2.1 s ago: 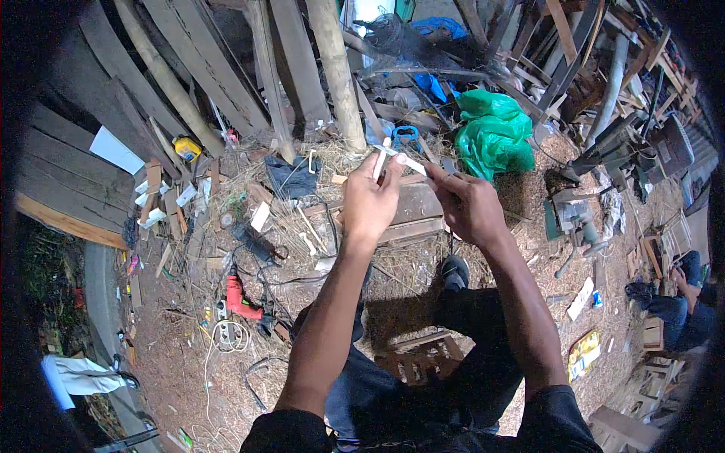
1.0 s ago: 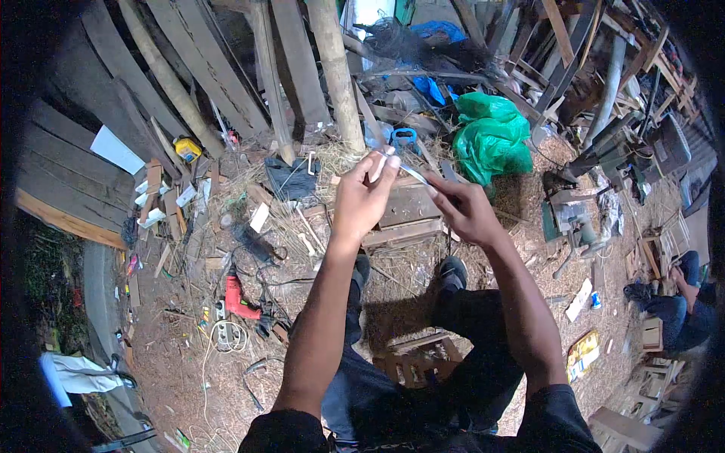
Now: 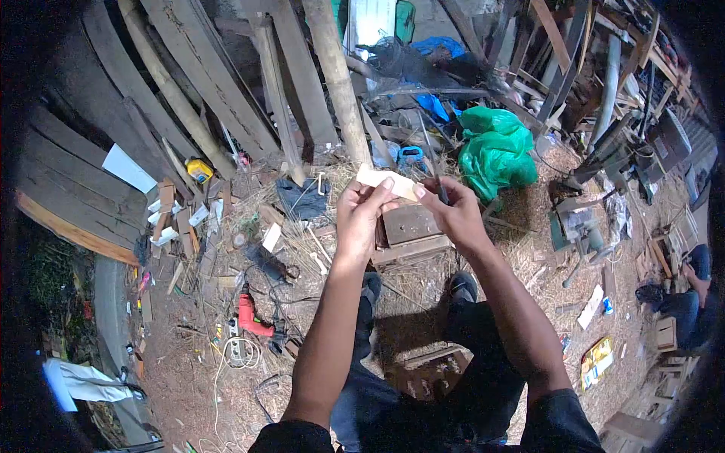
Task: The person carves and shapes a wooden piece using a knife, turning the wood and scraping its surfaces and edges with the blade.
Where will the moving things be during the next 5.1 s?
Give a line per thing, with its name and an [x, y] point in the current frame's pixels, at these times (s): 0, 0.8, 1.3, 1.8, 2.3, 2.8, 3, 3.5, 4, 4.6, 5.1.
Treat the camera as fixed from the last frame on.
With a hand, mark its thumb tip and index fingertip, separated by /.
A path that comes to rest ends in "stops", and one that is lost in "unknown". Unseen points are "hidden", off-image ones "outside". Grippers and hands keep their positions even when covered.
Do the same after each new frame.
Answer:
small pale wooden piece: [387, 182] [395, 174] [395, 201] [369, 176] [372, 175] [379, 176] [384, 177] [392, 183] [375, 172] [382, 176] [373, 170]
knife with a dark handle: [436, 179] [445, 168] [429, 169] [390, 184] [382, 187] [386, 178] [389, 174] [404, 179] [391, 182] stops
left hand: [387, 182]/[385, 175] [348, 163]/[366, 157] [391, 180]/[409, 185] [357, 175]/[369, 167] [363, 174]/[373, 155] [373, 172]/[386, 160] [377, 172]/[390, 164] [384, 178]/[397, 169] [368, 172]/[379, 159] [374, 173]/[386, 165] [364, 169]/[376, 153]
right hand: [419, 190]/[420, 190] [428, 181]/[426, 182] [421, 179]/[417, 173] [405, 196]/[400, 183] [396, 200]/[390, 185] [403, 191]/[397, 176] [406, 191]/[400, 177] [412, 191]/[404, 186] [406, 196]/[402, 183] [413, 191]/[408, 178] [404, 187]/[397, 183]

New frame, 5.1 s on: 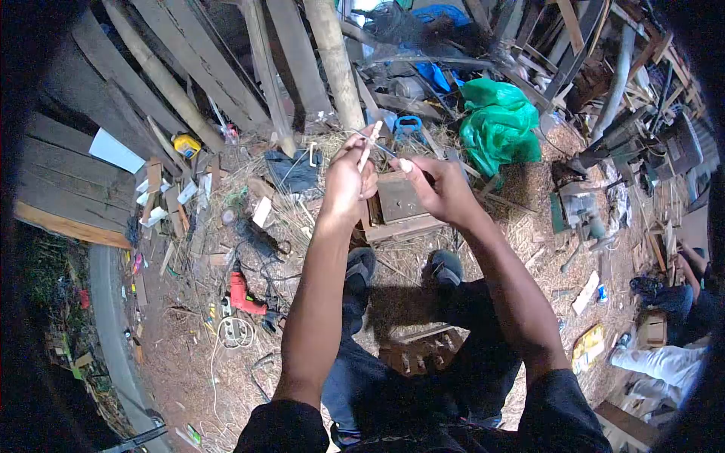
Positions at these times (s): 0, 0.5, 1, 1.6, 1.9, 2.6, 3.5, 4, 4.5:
small pale wooden piece: [369, 147] [372, 151] [380, 158] [386, 152] [403, 155] [413, 177] [364, 149] [368, 152] [379, 166]
knife with a dark handle: [391, 155] [389, 161] [393, 159] [420, 155] [438, 158] [452, 167] [454, 153] [423, 176] [430, 188]
left hand: [359, 146]/[373, 128] [362, 142]/[373, 133] [365, 150]/[379, 139] [377, 150]/[389, 140] [397, 152]/[402, 145] [409, 172]/[411, 165] [356, 146]/[360, 148] [384, 173]/[372, 132] [408, 189]/[389, 146]
right hand: [406, 169]/[397, 162] [406, 175]/[402, 161] [406, 175]/[396, 173] [399, 156]/[402, 141] [420, 161]/[418, 150] [428, 181]/[426, 185] [450, 156]/[455, 172] [433, 193]/[447, 201] [433, 208]/[453, 204]

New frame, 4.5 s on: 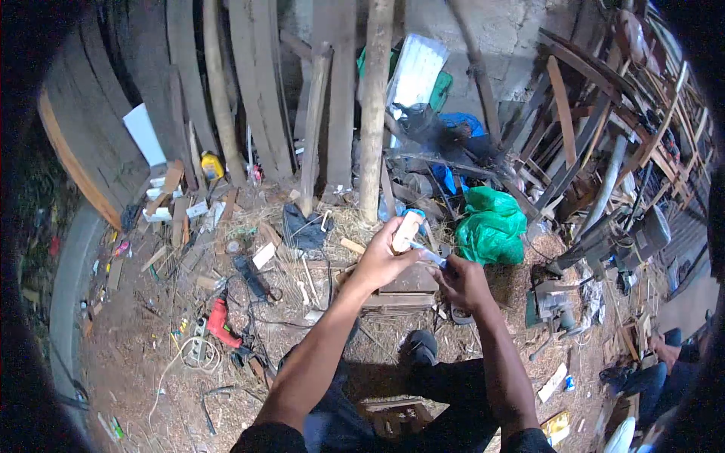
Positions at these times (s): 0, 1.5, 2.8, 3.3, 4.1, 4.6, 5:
small pale wooden piece: [406, 232] [420, 236] [424, 230] [421, 236] [432, 237] [433, 242] [435, 246]
knife with a dark handle: [435, 258] [435, 252] [437, 243] [436, 241] [437, 248] stops
left hand: [422, 252]/[415, 220] [435, 252]/[428, 215] [423, 230]/[423, 209] [417, 225]/[426, 225] [435, 239]/[431, 219] [431, 236]/[434, 223] [434, 237]/[437, 221]
right hand: [435, 273]/[449, 273] [444, 249]/[448, 256] [446, 236]/[447, 247] [446, 237]/[447, 248] [444, 252]/[450, 253] [440, 255]/[445, 259] [437, 260]/[443, 262]

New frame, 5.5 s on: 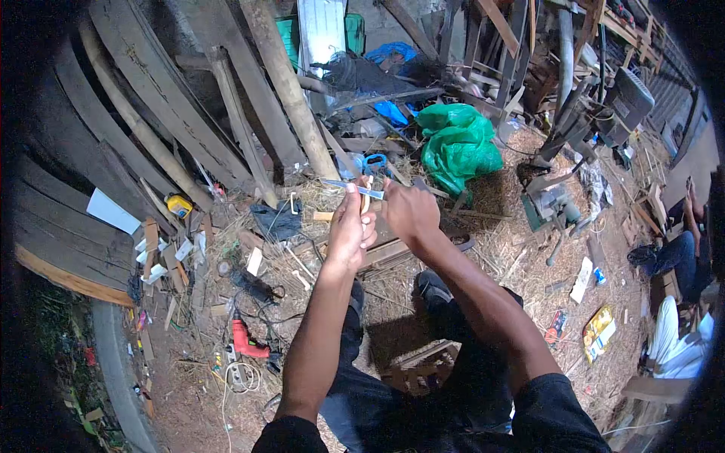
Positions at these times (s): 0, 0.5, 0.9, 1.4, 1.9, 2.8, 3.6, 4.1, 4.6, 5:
small pale wooden piece: [366, 197] [363, 207] [335, 198] [333, 192] [370, 215] [338, 188] [342, 191] [353, 182] stops
knife with a dark handle: [374, 194] [382, 185] [399, 173] [386, 184] [401, 186] [381, 178] [391, 184] [410, 170] [413, 163] [414, 161]
left hand: [349, 185]/[367, 180] [349, 194]/[364, 191] [329, 190]/[331, 173] [332, 188]/[331, 172] [372, 215]/[374, 203] [323, 187]/[329, 186] [307, 186]/[322, 189] [330, 186]/[335, 190] [345, 190]/[338, 182] [336, 193]/[335, 176]
right hand: [387, 187]/[395, 202] [394, 180]/[405, 195] [387, 179]/[398, 194] [382, 195]/[384, 194] [378, 195]/[381, 191] [364, 203]/[367, 200] [371, 195]/[371, 197] [385, 184]/[385, 176] [388, 183]/[387, 174] [386, 178]/[387, 170]

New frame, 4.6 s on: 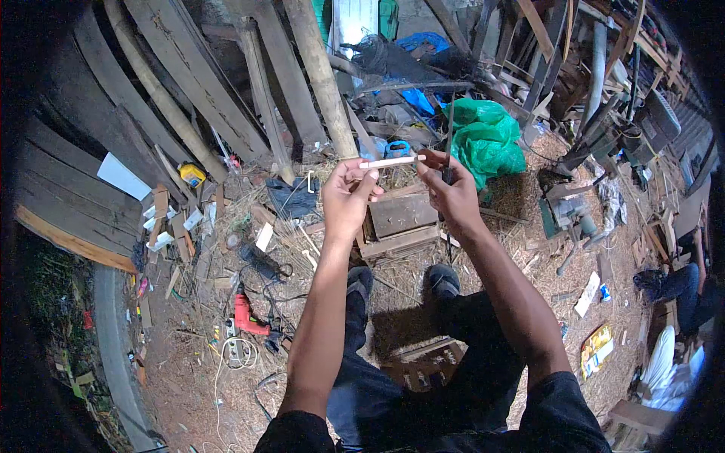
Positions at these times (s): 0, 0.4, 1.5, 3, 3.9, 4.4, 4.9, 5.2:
small pale wooden piece: [387, 163] [386, 161] [367, 153] [372, 175] [382, 209] [366, 201] [385, 171] [394, 169]
knife with a dark handle: [449, 153] [449, 150] [437, 141] [439, 159] [414, 203] [386, 208] [408, 143] [415, 130]
left hand: [375, 172]/[368, 163] [365, 174]/[365, 156] [349, 159]/[351, 152] [364, 172]/[367, 175] [380, 203]/[379, 198] [366, 197]/[363, 195] [373, 168]/[372, 168] [392, 161]/[397, 157]
right hand: [422, 169]/[420, 161] [420, 165]/[420, 156] [400, 157]/[407, 144] [409, 174]/[416, 165] [413, 209]/[421, 210] [388, 200]/[398, 201] [395, 151]/[398, 157] [411, 142]/[410, 143]

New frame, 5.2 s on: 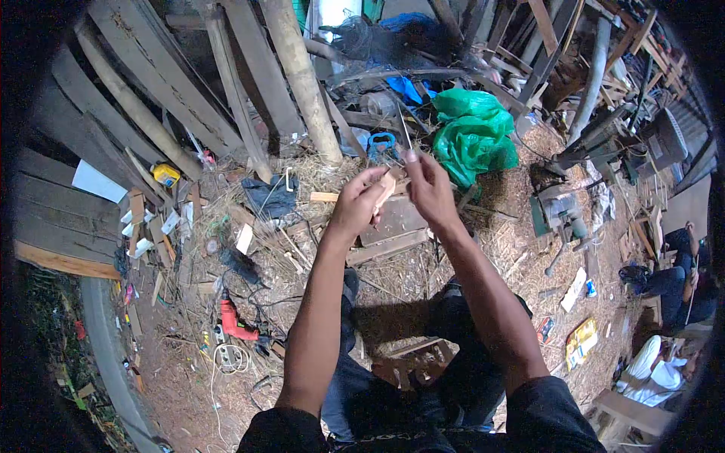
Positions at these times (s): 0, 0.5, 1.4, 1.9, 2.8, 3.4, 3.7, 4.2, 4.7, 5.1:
small pale wooden piece: [384, 191] [373, 177] [365, 194] [367, 202] [367, 197] stops
knife with a dark handle: [409, 145] [386, 208] [370, 218] [375, 219] [372, 208] [364, 216] [369, 205] [371, 208] [386, 190] [367, 205]
left hand: [382, 184]/[387, 175] [356, 176]/[371, 163] [346, 188]/[361, 173] [351, 199]/[364, 183] [350, 194]/[364, 179] [343, 192]/[357, 175] [352, 192]/[362, 177] [344, 190]/[355, 175] [342, 191]/[352, 179] [349, 194]/[358, 178]
right hand: [405, 160]/[402, 160] [415, 244]/[395, 212] [409, 257]/[382, 228] [403, 259]/[383, 228] [406, 258]/[391, 239] [407, 252]/[374, 223] [410, 246]/[381, 215] [401, 239]/[384, 208] [410, 234]/[394, 197] [406, 242]/[379, 215]

